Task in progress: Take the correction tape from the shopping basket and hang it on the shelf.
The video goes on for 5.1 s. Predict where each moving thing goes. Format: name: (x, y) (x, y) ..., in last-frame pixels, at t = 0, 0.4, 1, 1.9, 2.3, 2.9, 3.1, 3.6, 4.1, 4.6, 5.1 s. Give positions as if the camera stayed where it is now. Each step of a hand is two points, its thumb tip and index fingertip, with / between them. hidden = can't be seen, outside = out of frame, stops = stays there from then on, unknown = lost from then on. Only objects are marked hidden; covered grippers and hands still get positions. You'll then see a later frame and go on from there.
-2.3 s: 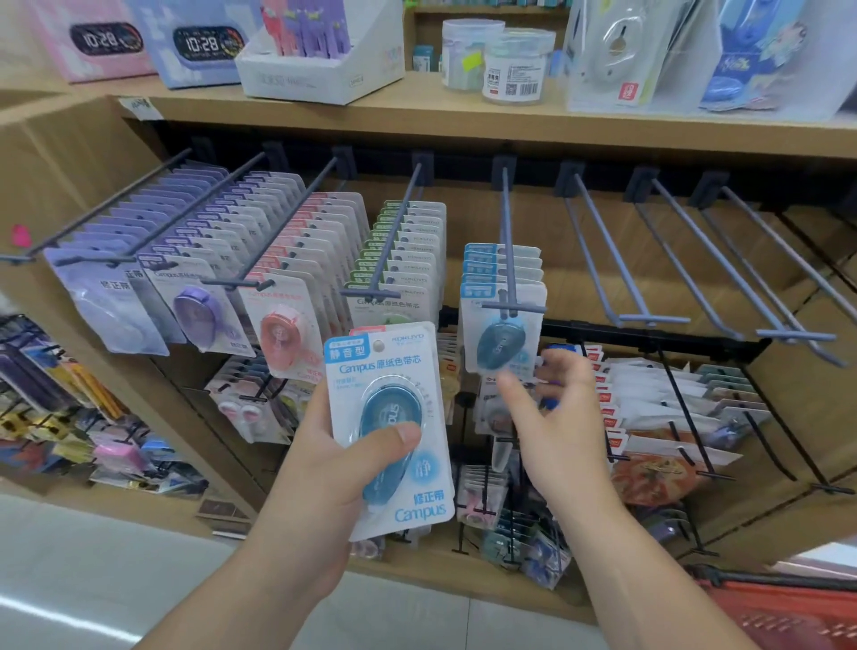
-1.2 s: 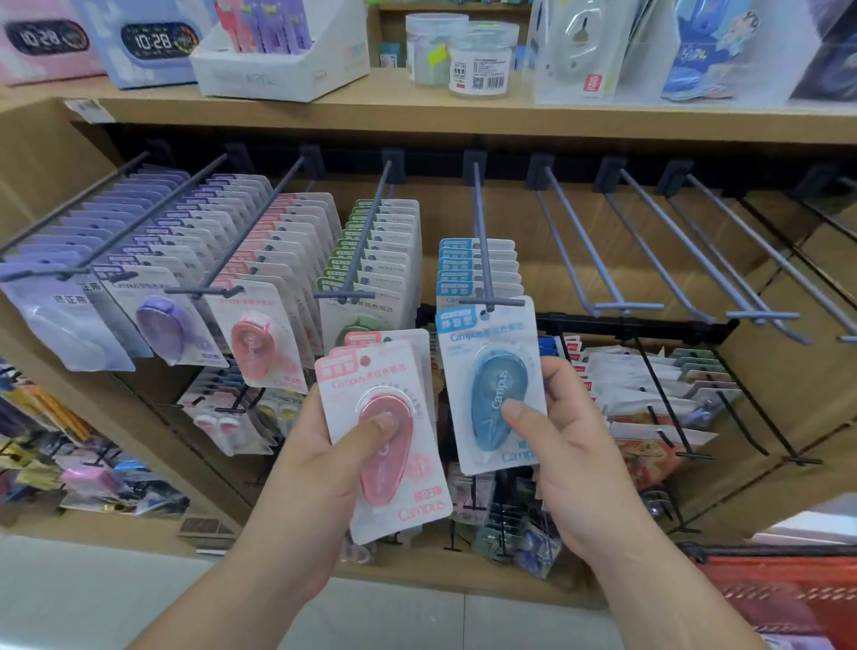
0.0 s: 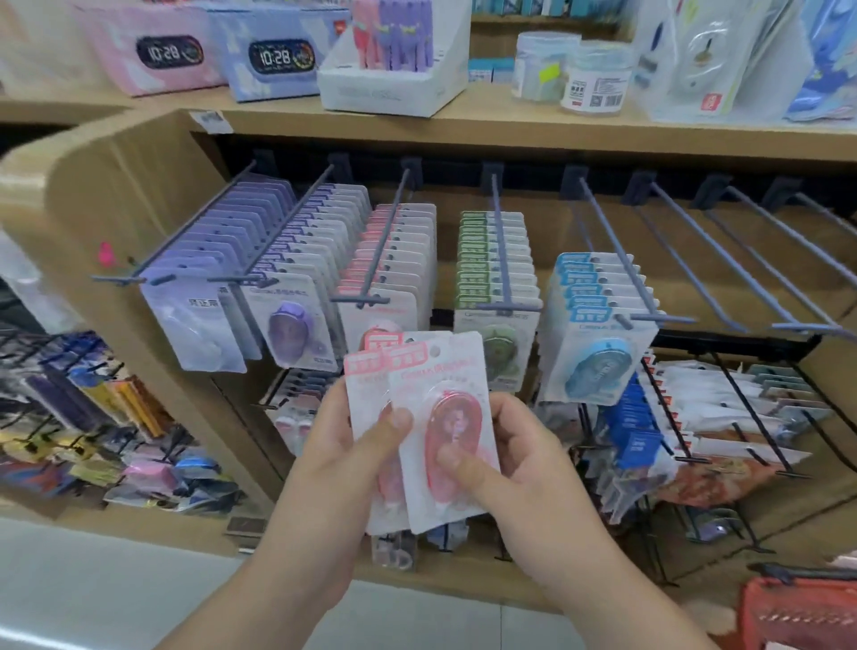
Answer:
pink correction tape pack: (449, 432) (381, 381) (377, 353) hidden hidden hidden hidden hidden hidden hidden hidden
pink correction tape pack: (376, 440) (285, 423) (262, 417) (361, 383) (371, 357) hidden hidden hidden hidden hidden hidden
pink correction tape pack: hidden hidden hidden (285, 404) (274, 403) (375, 374) (378, 366) (389, 349) (370, 342) hidden hidden
left hand: (413, 416)/(403, 372) (294, 429)/(293, 376) (264, 426)/(273, 377) (285, 398)/(287, 368) (273, 404)/(278, 372) (349, 373)/(358, 362) (352, 367)/(362, 359) (369, 352)/(375, 354) (480, 501)/(476, 501) outside outside
right hand: (432, 453)/(446, 416) (380, 385)/(383, 367) (369, 352)/(382, 356) (363, 378)/(380, 366) (380, 350)/(388, 350) (410, 373)/(403, 377) (419, 382)/(404, 381) (421, 372)/(400, 367) (607, 549)/(599, 542) outside outside

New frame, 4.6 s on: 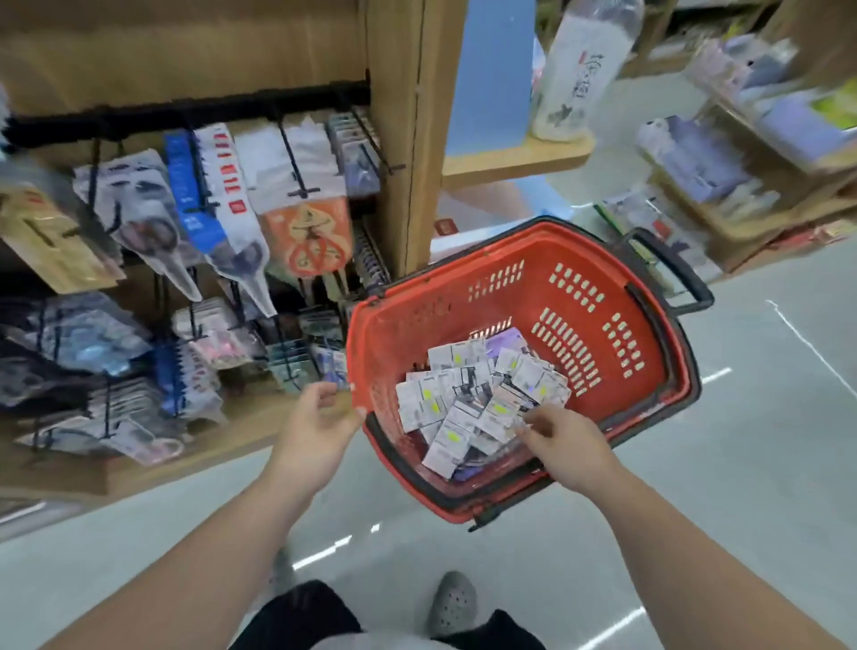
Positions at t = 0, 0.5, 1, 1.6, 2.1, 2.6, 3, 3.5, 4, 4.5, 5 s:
blue correction tape pack: (458, 355) (458, 355) (458, 355) (471, 348) (436, 393) (402, 402) (434, 361) (466, 378) (444, 396) (460, 395) (454, 369)
blue correction tape pack: hidden hidden (426, 388) (426, 388) (426, 388) (429, 380) (484, 346) hidden hidden hidden hidden
blue correction tape pack: hidden hidden hidden hidden hidden hidden hidden hidden (538, 385) (499, 369) (482, 362)
left hand: (368, 405)/(345, 388) (405, 390)/(360, 352) (402, 402)/(340, 362) (417, 387)/(356, 358) (450, 390)/(431, 366) (415, 389)/(406, 376) (446, 371)/(438, 355) (491, 390)/(474, 366) (456, 399)/(443, 386) (471, 396)/(453, 379) (473, 358)/(467, 356)
right hand: (516, 428)/(524, 422) (531, 405)/(536, 400) (500, 343)/(505, 337) (483, 338)/(491, 342) (472, 342)/(472, 357) (445, 373)/(448, 378) (496, 334)/(492, 333) (511, 368)/(492, 367) (530, 377)/(542, 372) (490, 353)/(493, 360) (487, 356)/(483, 345)

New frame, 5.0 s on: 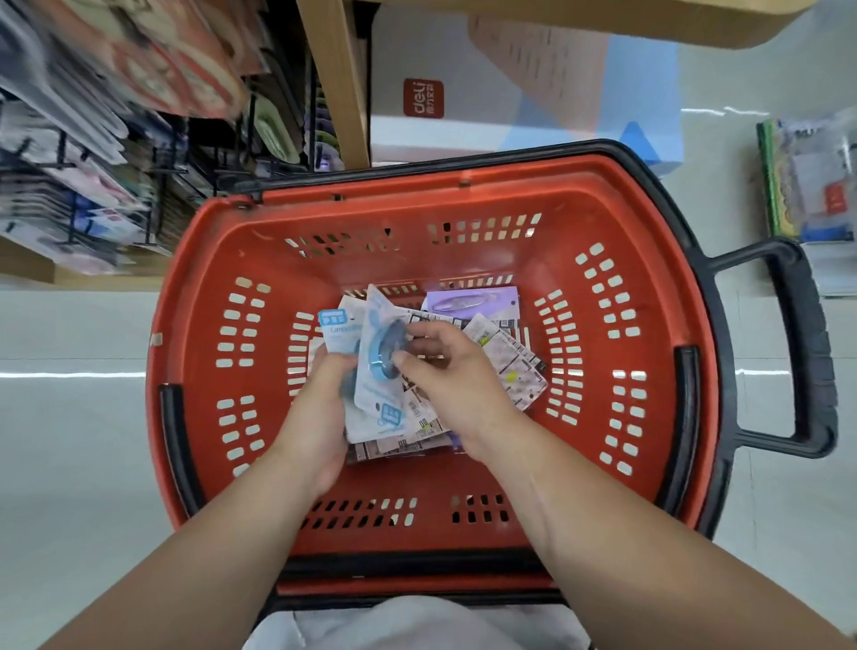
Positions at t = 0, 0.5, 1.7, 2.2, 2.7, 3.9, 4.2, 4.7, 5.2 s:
blue correction tape pack: (383, 362) (322, 375) (346, 410) hidden hidden hidden hidden hidden hidden
blue correction tape pack: (516, 378) (496, 358) (377, 360) (322, 405) (311, 388) (269, 420) (307, 364) (304, 306) (290, 317)
purple correction tape pack: hidden hidden hidden hidden hidden (338, 401) (361, 369) (360, 349) (360, 363)
left hand: (366, 354)/(376, 337) (342, 361)/(322, 334) (340, 377)/(357, 350) (344, 380)/(327, 347) (326, 380)/(316, 342) (328, 367)/(323, 344) (372, 349)/(363, 328) (358, 333)/(338, 307) (363, 342)/(333, 310)
right hand: (394, 356)/(402, 333) (490, 354)/(507, 345) (393, 370)/(429, 373) (413, 361)/(413, 347) (471, 350)/(485, 344) (306, 398)/(318, 346) (347, 395)/(346, 329) (486, 301)/(517, 317) (501, 291)/(494, 318)

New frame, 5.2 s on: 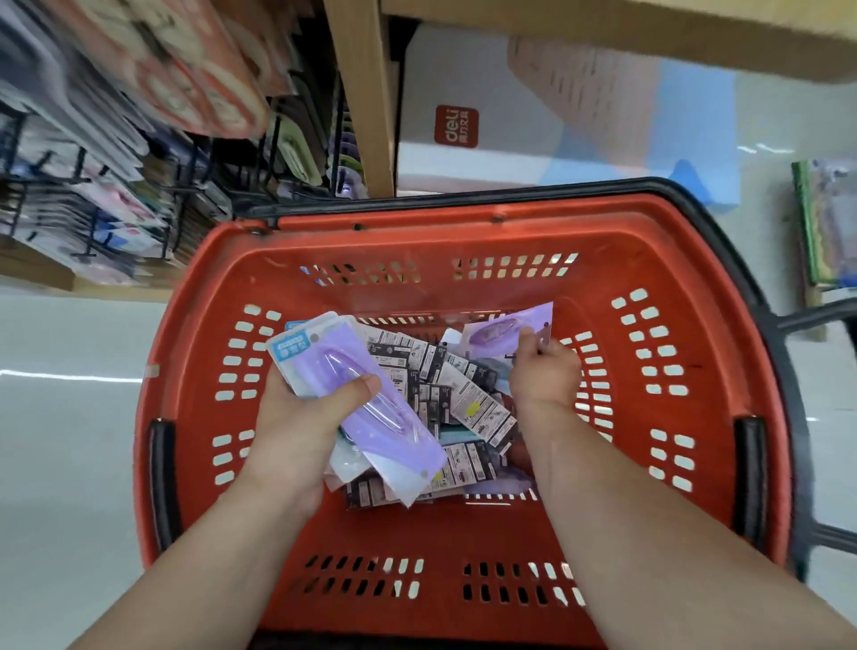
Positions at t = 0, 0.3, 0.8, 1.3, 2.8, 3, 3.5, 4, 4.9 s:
blue correction tape pack: (297, 359) (167, 439) hidden hidden hidden hidden hidden hidden hidden
purple correction tape pack: (371, 406) (329, 477) outside hidden hidden hidden hidden hidden hidden
purple correction tape pack: (506, 332) (519, 359) (3, 530) hidden hidden hidden hidden hidden hidden
left hand: (376, 384)/(345, 346) (332, 427)/(300, 368) outside unknown
right hand: (527, 329)/(518, 359) (531, 333)/(545, 381) (47, 385)/(65, 474) unknown

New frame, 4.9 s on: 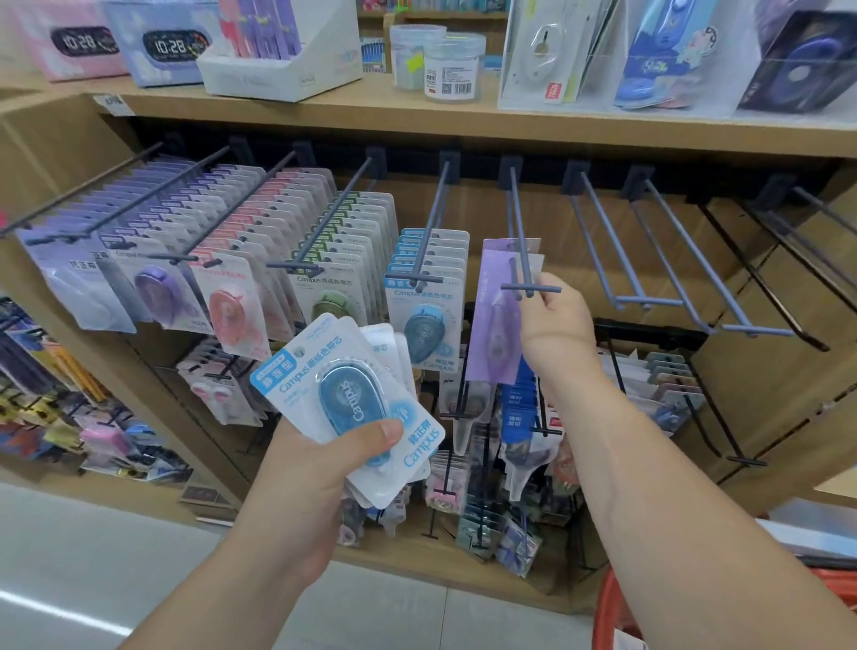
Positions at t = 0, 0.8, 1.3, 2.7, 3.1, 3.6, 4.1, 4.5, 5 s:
blue correction tape pack: hidden hidden hidden hidden hidden hidden (346, 416) (313, 394) (310, 395)
blue correction tape pack: hidden hidden (329, 443) (324, 421) (344, 418) (351, 392) (472, 356) (424, 368) (424, 342)
blue correction tape pack: (348, 406) (395, 446) (428, 380) (419, 317) (405, 313) (405, 313) (405, 313) hidden hidden
purple correction tape pack: (503, 319) (490, 293) stops
left hand: (394, 441)/(378, 373) (426, 469)/(405, 392) (340, 424)/(333, 381) (333, 404)/(332, 365) (373, 411)/(366, 368) (377, 413)/(372, 364) (386, 444)/(352, 374) (340, 419)/(322, 350) (338, 424)/(319, 354)
right hand: (522, 276)/(508, 301) (402, 422)/(404, 416) (443, 370)/(446, 358) (430, 315)/(440, 322) (379, 400)/(383, 377) (392, 426)/(396, 409) (517, 345)/(515, 343) (448, 292)/(427, 319) (418, 321)/(430, 318)

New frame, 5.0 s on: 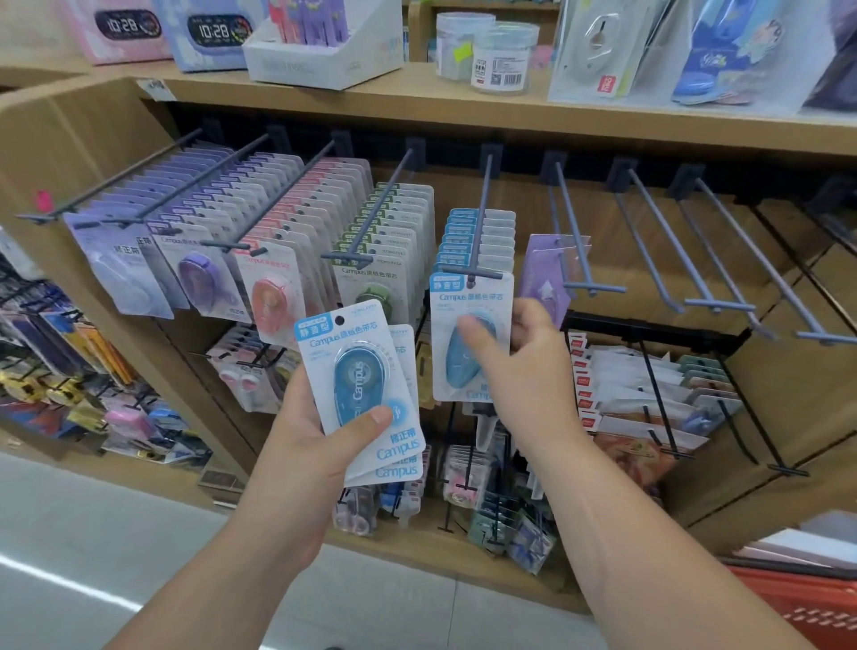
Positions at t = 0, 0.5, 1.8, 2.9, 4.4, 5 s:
blue correction tape pack: (359, 389) (385, 391) (476, 336) hidden hidden hidden
blue correction tape pack: (399, 466) (412, 473) (376, 388) (455, 352) (456, 310) hidden
blue correction tape pack: (470, 339) (478, 313) hidden hidden hidden hidden
left hand: (389, 418)/(366, 347) (415, 435)/(388, 357) (380, 387)/(377, 355) (445, 360)/(456, 348) (621, 627)/(603, 598) unknown
right hand: (465, 317)/(477, 314) (470, 321)/(487, 325) (479, 329)/(486, 330) (502, 350)/(495, 350) outside outside

